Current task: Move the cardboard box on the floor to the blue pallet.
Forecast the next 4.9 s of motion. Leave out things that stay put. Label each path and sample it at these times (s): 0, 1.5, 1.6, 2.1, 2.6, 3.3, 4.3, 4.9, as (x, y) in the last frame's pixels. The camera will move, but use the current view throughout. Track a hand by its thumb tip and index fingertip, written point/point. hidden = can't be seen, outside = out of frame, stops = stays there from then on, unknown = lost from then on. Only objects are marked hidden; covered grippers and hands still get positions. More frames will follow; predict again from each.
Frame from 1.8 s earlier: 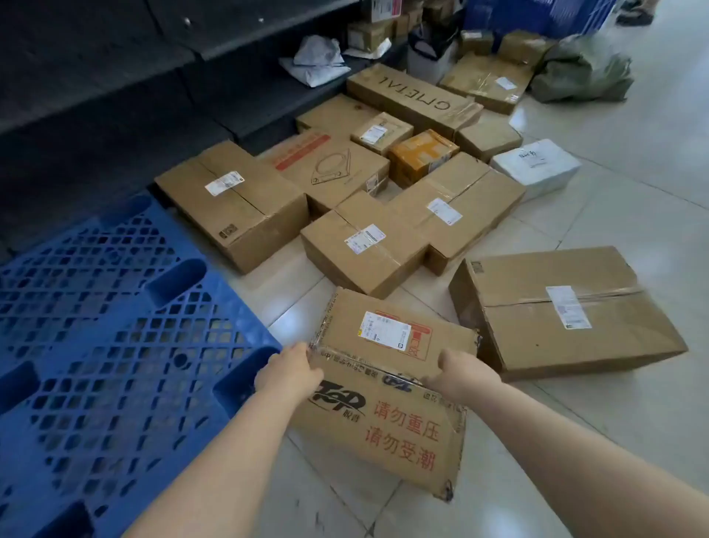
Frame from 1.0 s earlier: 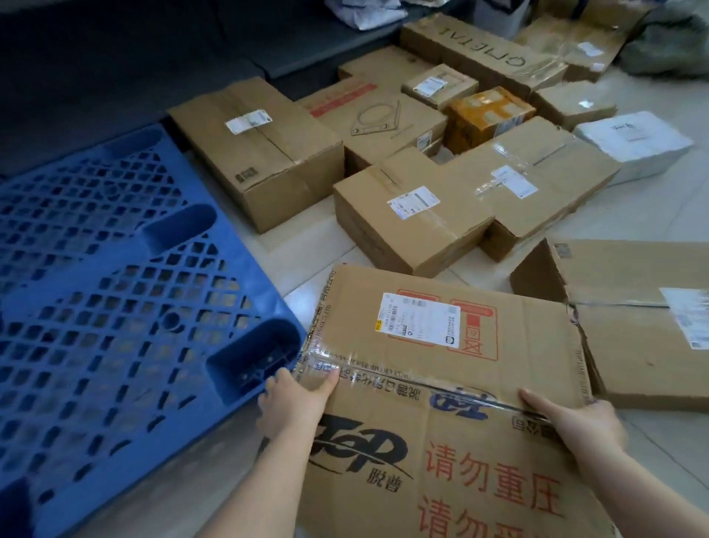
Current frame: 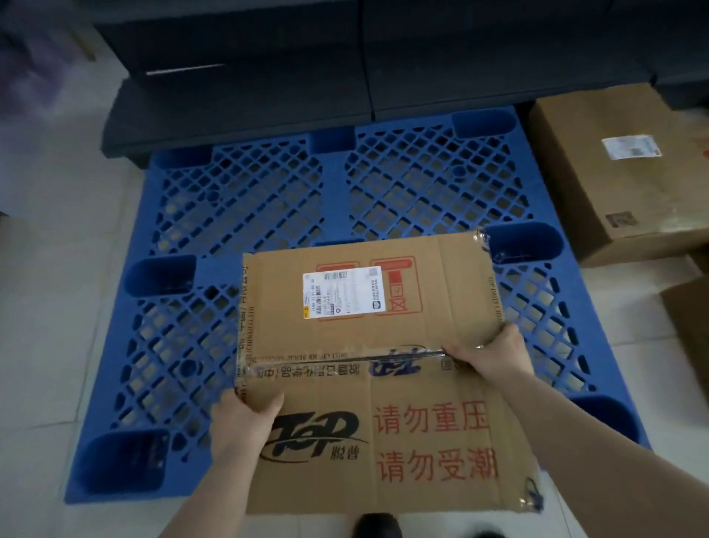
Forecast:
TOP cardboard box with red Chinese text: (374, 364) (341, 339) stops
small plain cardboard box with white label: (691, 327) (691, 327) (691, 327) (691, 327) (691, 327) outside (512, 355) (477, 335)

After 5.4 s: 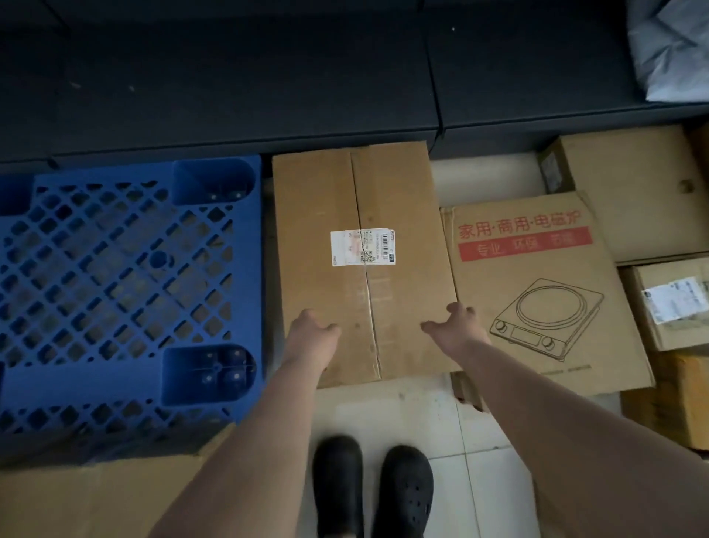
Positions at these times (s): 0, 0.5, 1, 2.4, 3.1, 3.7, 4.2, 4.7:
large cardboard box with QR code and label: (363, 257) (365, 260) (351, 282) hidden outside outside outside outside
left hand: (330, 322)/(311, 306) (320, 275)/(276, 278) (264, 286)/(205, 302) unknown
right hand: (424, 323)/(448, 308) (404, 272)/(449, 263) (408, 276)/(481, 259) unknown

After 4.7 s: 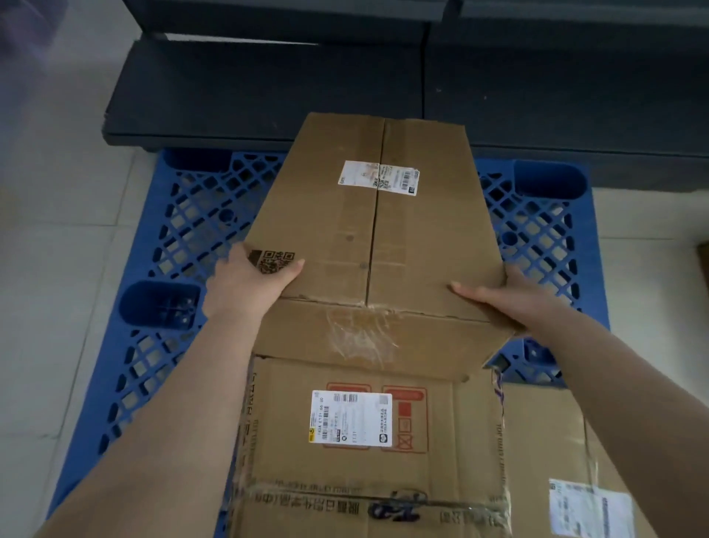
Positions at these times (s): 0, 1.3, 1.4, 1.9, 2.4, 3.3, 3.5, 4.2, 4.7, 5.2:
large cardboard box with QR code and label: (377, 216) (375, 231) (364, 219) stops
left hand: (301, 256)/(245, 248) (308, 345)/(282, 333) (321, 346)/(301, 325) outside unknown
right hand: (447, 287)/(480, 271) (447, 355)/(458, 354) (439, 355)/(451, 348) unknown

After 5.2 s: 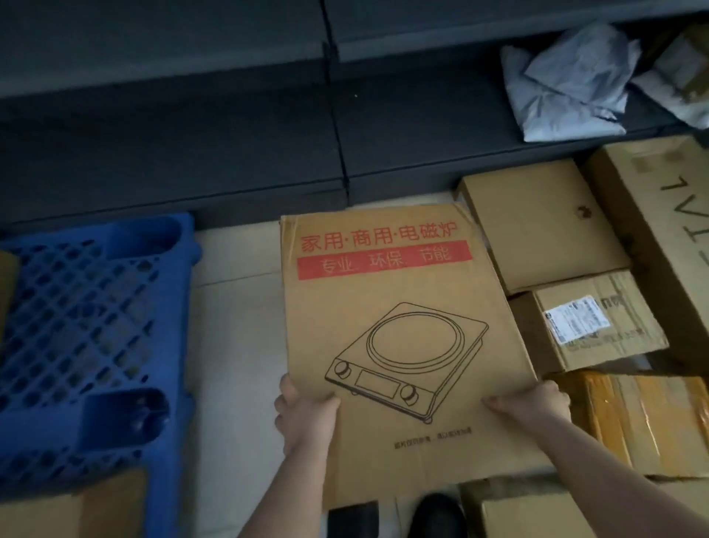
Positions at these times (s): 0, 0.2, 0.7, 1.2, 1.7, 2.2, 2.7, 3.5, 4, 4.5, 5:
induction cooker cardboard box: (404, 344) (308, 323) (36, 331) (53, 352) outside outside stops
left hand: (336, 393)/(289, 372) (181, 408)/(97, 399) outside outside outside unknown
right hand: (482, 400)/(535, 391) (398, 396)/(480, 370) (35, 435)/(164, 402) (57, 437)/(134, 401) outside/(39, 415) unknown

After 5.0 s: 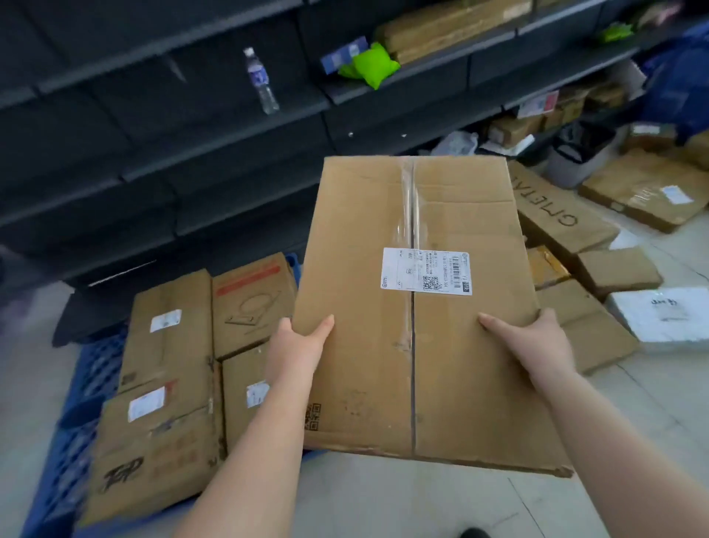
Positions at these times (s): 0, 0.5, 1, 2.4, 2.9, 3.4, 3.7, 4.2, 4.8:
large cardboard box with QR code and label: (413, 297) (218, 395) (219, 353) (265, 278) (259, 288) stops
left hand: (328, 311)/(286, 316) (74, 465)/(47, 487) (111, 376)/(99, 397) (204, 323)/(189, 329) (188, 338)/(187, 336) (269, 316)/(273, 314) (362, 322)/(361, 320) (462, 296)/(463, 296) (501, 320)/(493, 312)
right hand: (478, 312)/(522, 316) (233, 403)/(279, 382) (213, 328)/(245, 319) (261, 309)/(284, 295) (243, 318)/(258, 308) (314, 318)/(337, 318) (431, 347)/(451, 358) (518, 319)/(533, 334) (526, 346)/(547, 367)

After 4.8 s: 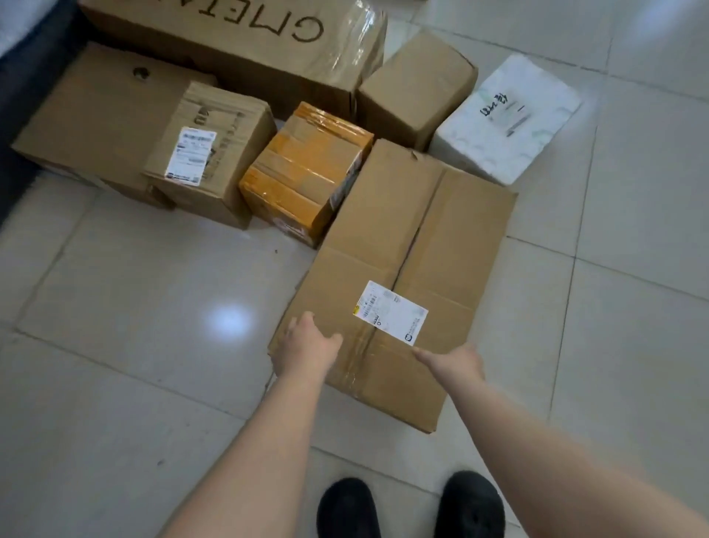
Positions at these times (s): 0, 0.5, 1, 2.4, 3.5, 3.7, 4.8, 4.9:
long taped cardboard box with yellow-marked label: (399, 277) (403, 293) (365, 380) hidden hidden hidden hidden hidden
left hand: (336, 331)/(309, 314) (340, 320)/(296, 313) (169, 478)/(69, 501) unknown
right hand: (409, 348)/(456, 348) (427, 327)/(469, 339) (487, 449)/(547, 413) unknown

